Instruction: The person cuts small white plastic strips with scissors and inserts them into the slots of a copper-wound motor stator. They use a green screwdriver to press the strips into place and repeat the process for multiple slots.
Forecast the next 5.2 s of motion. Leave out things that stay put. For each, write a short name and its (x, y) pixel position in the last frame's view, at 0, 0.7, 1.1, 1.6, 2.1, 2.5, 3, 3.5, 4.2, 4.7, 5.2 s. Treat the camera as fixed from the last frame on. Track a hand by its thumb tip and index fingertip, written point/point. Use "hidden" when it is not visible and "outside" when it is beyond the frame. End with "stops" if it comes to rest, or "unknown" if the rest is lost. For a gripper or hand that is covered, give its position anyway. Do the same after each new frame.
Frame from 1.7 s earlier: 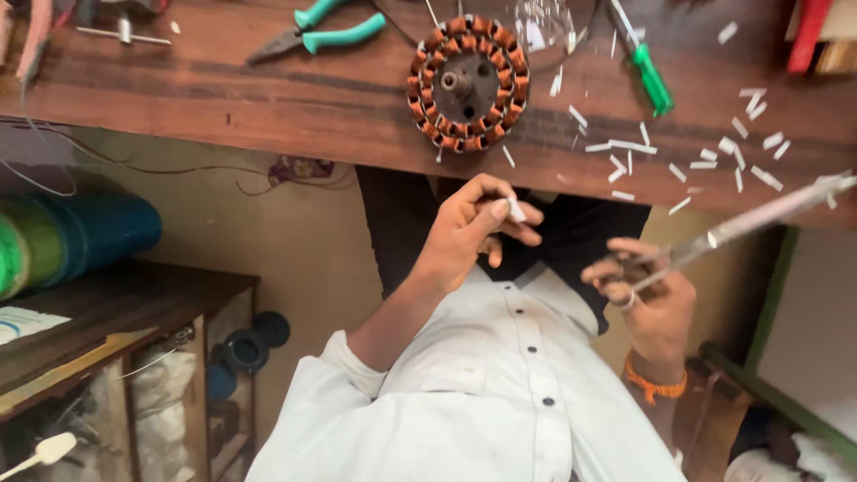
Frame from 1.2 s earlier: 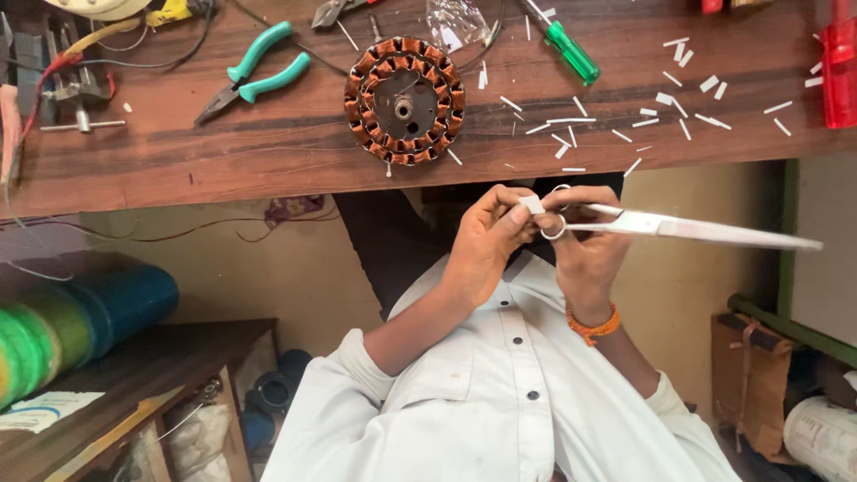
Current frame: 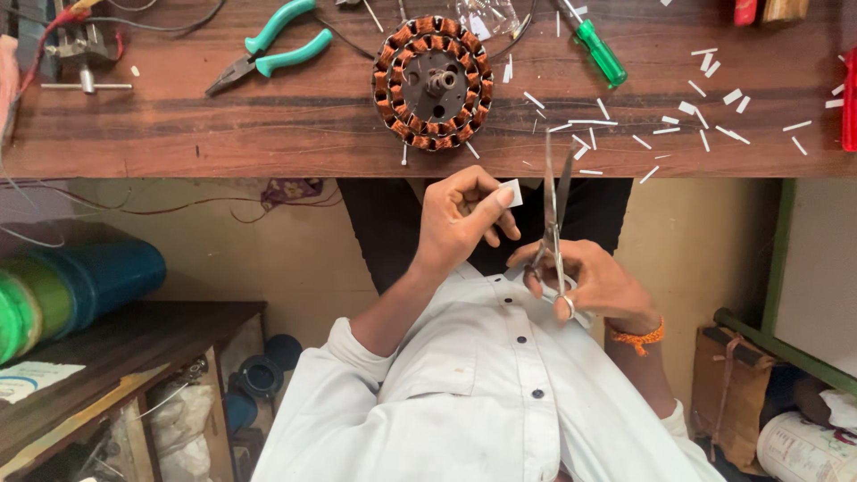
steel scissors: (553, 230) (514, 250) (515, 231) (515, 232) (638, 166) (661, 166) (670, 161) (545, 238) (539, 233) (665, 183) (696, 96)
small white plastic strip: (510, 193) (492, 189) (487, 177) (483, 181) (483, 167) (528, 199) (548, 214) (523, 182) (513, 183) (499, 163) (508, 191)
left hand: (505, 192)/(504, 202) (487, 185)/(482, 203) (483, 175)/(481, 188) (478, 176)/(477, 192) (473, 166)/(481, 176) (524, 205)/(528, 202) (534, 222)/(540, 195) (513, 181)/(520, 176) (506, 177)/(511, 175) (491, 174)/(496, 148) (498, 189)/(504, 184)
right hand: (555, 321)/(514, 268) (526, 337)/(492, 281) (529, 317)/(515, 283) (530, 312)/(524, 286) (579, 254)/(555, 211) (541, 198)/(561, 178) (563, 204)/(582, 185) (547, 312)/(528, 261) (548, 298)/(535, 268) (631, 252)/(617, 216) (700, 139)/(689, 108)

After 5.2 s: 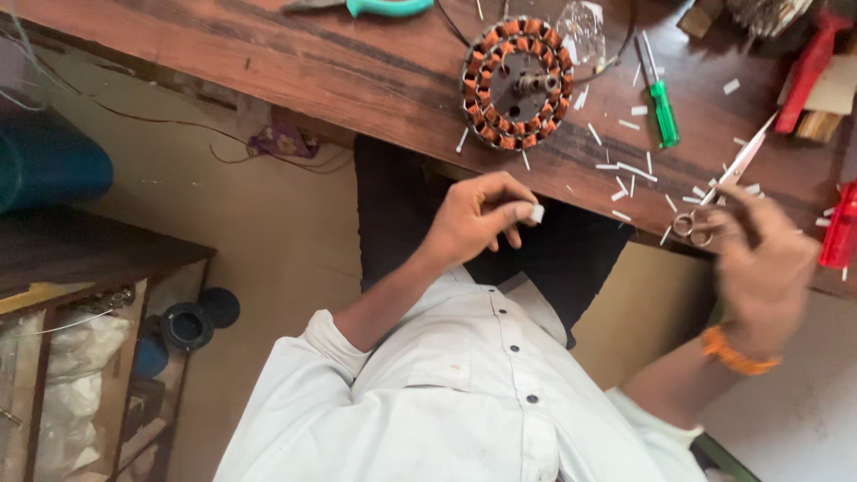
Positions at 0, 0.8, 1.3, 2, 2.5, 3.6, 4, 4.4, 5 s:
small white plastic strip: (536, 213) (560, 223) (557, 214) (576, 197) (593, 190) hidden hidden (559, 192) (568, 179)
left hand: (529, 208)/(533, 205) (549, 221)/(554, 219) (544, 213)/(554, 204) (570, 204)/(579, 190) (579, 195)/(594, 184) (570, 204)/(578, 198) (558, 200)/(563, 193) (550, 190)/(553, 183) (559, 182)/(566, 176)
right hand: (713, 220)/(713, 191) (565, 227)/(573, 221) (561, 211)/(571, 204) (585, 202)/(585, 200) (597, 186)/(605, 181) (588, 205)/(592, 202) (574, 202)/(580, 198) (568, 195)/(576, 179) (574, 182)/(582, 174)

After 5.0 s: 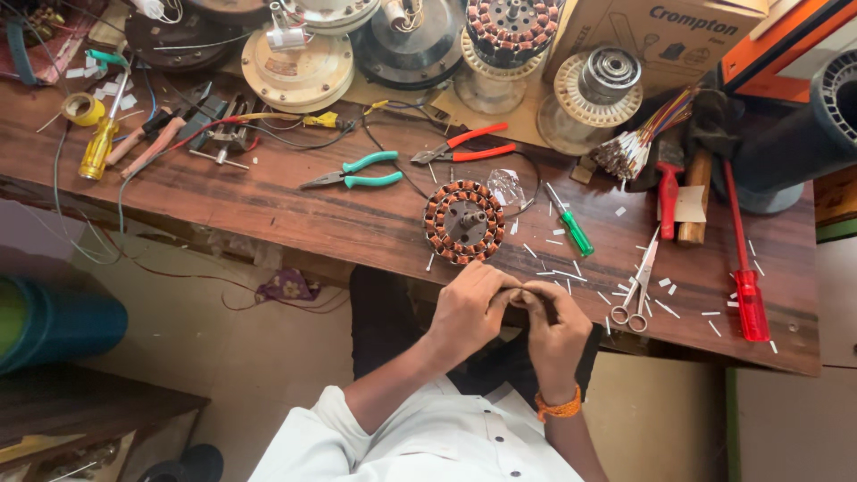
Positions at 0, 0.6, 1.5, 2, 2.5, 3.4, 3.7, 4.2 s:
small white plastic strip: (518, 291) (572, 319) (576, 282) (557, 267) (553, 265) (580, 267) (582, 267) (578, 258)
copper-wound motor stator: (463, 222) (463, 222) (528, 254) (533, 251) (529, 254) (558, 253) stops
left hand: (510, 293)/(514, 287) (432, 219)/(407, 188) (523, 271)/(538, 225) (541, 272)/(549, 223) (538, 269)/(548, 234) (573, 270)/(572, 236) (577, 271)/(573, 237) (572, 265)/(567, 234)
right hand: (525, 293)/(529, 286) (576, 322)/(581, 326) (582, 277)/(591, 282) (562, 261)/(566, 262) (556, 267)/(564, 260) (583, 267)/(593, 261) (587, 269)/(593, 262) (586, 268)/(582, 257)

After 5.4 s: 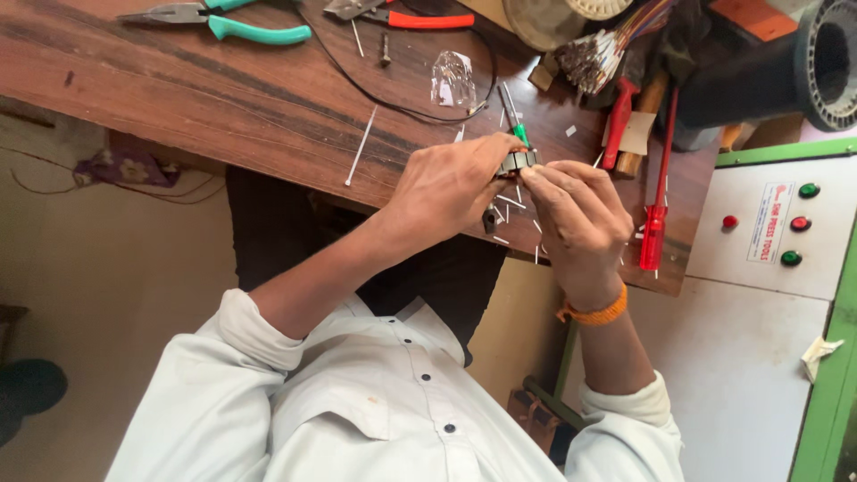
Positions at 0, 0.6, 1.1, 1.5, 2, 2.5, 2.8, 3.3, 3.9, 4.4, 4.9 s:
small white plastic strip: (524, 169) (517, 153) (499, 211) (502, 230) (498, 236) hidden hidden hidden hidden hidden hidden
copper-wound motor stator: (503, 165) (499, 150) (482, 198) (488, 214) (486, 219) (486, 218) (485, 218) (493, 211) (485, 191) (488, 196) (496, 206)
green-handled screwdriver: (517, 129) (517, 129) (517, 129) (517, 129) (517, 129) (517, 129) (517, 129) (517, 129) (550, 142) (611, 249) (631, 265)
left hand: (507, 178)/(514, 148) (492, 164)/(504, 134) (493, 224)/(504, 174) (502, 238)/(496, 192) (503, 240)/(489, 199) (502, 253)/(490, 219) (498, 256)/(487, 221) (499, 236)/(498, 190) (479, 208)/(487, 171) (490, 218)/(499, 172) (503, 230)/(507, 190)
right hand: (534, 183)/(532, 169) (523, 165)/(522, 155) (488, 213)/(515, 178) (492, 236)/(515, 197) (496, 233)/(514, 199) (502, 249)/(521, 212) (499, 247)/(510, 220) (512, 234)/(525, 196) (552, 166)/(566, 152) (637, 265)/(649, 237) (626, 270)/(649, 225)

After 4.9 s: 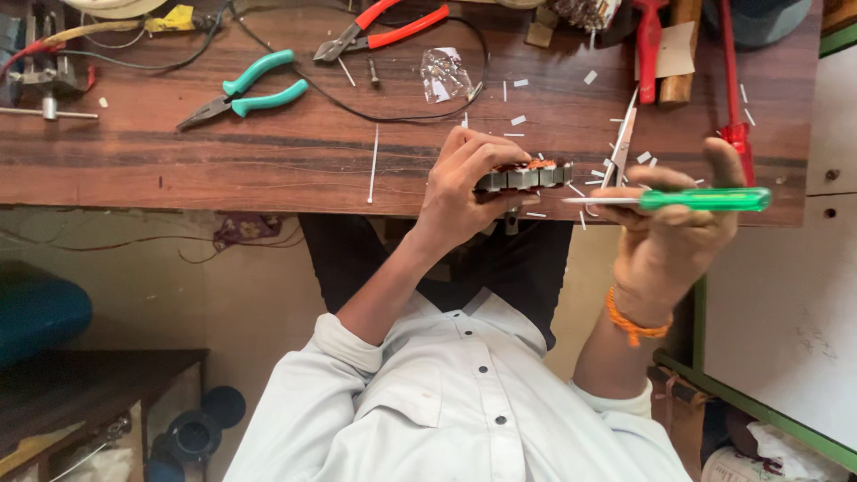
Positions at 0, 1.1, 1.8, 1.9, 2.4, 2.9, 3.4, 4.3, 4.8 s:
copper-wound motor stator: (517, 177) (521, 169) (519, 167) (520, 167) (515, 168) (510, 170) (502, 163) (500, 158) (489, 168)
green-handled screwdriver: (676, 201) (663, 185) (633, 174) (629, 169) (619, 171) (618, 170) (613, 159) (583, 217) (597, 173)
left hand: (533, 199)/(521, 158) (547, 188)/(540, 147) (547, 192)/(548, 143) (549, 184)/(554, 142) (534, 186)/(536, 147) (528, 186)/(529, 149) (515, 177)/(507, 138) (504, 170)/(512, 130) (496, 184)/(502, 148)
right hand: (679, 207)/(708, 147) (668, 195)/(688, 144) (619, 177)/(636, 138) (614, 176)/(629, 136) (609, 183)/(600, 146) (611, 186)/(600, 148) (621, 169)/(599, 151) (556, 204)/(554, 179) (596, 179)/(573, 161)

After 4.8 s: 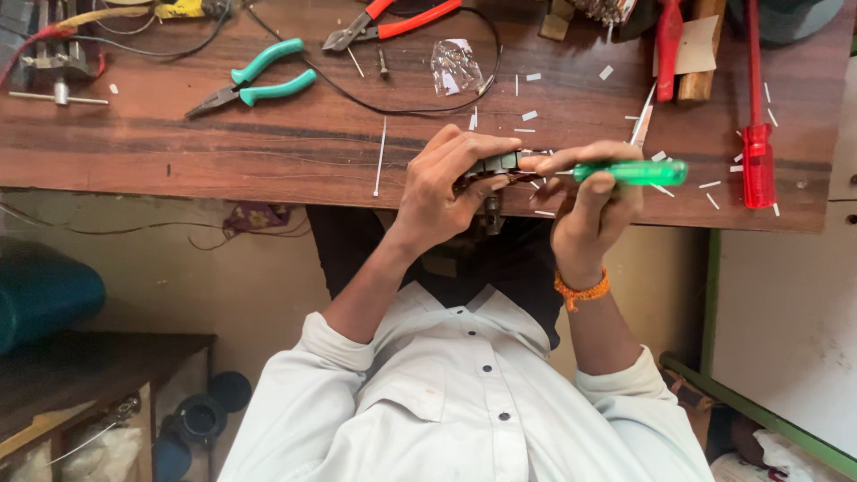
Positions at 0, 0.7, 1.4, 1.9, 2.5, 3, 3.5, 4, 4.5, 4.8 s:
copper-wound motor stator: (495, 165) (484, 167) (473, 170) (461, 169) (469, 171) (467, 163) (481, 164) (465, 149) (480, 169) (482, 171)
green-handled screwdriver: (607, 173) (586, 181) (558, 195) (594, 164) (568, 195) (635, 164) (668, 158) (669, 124) (635, 135) hidden
left hand: (502, 180)/(509, 144) (487, 181)/(495, 144) (484, 174)/(497, 149) (460, 179)/(466, 148) (477, 182)/(473, 146) (480, 178)/(470, 129) (492, 173)/(483, 145) (464, 147)/(457, 119) (488, 186)/(485, 145) (485, 187)/(489, 148)
right hand: (606, 179)/(583, 159) (581, 193)/(568, 158) (542, 189)/(532, 169) (606, 169)/(575, 152) (556, 204)/(542, 166) (655, 171)/(615, 147) (663, 153)/(640, 147) (647, 117)/(647, 102) (679, 102)/(678, 90) (627, 77)/(612, 61)

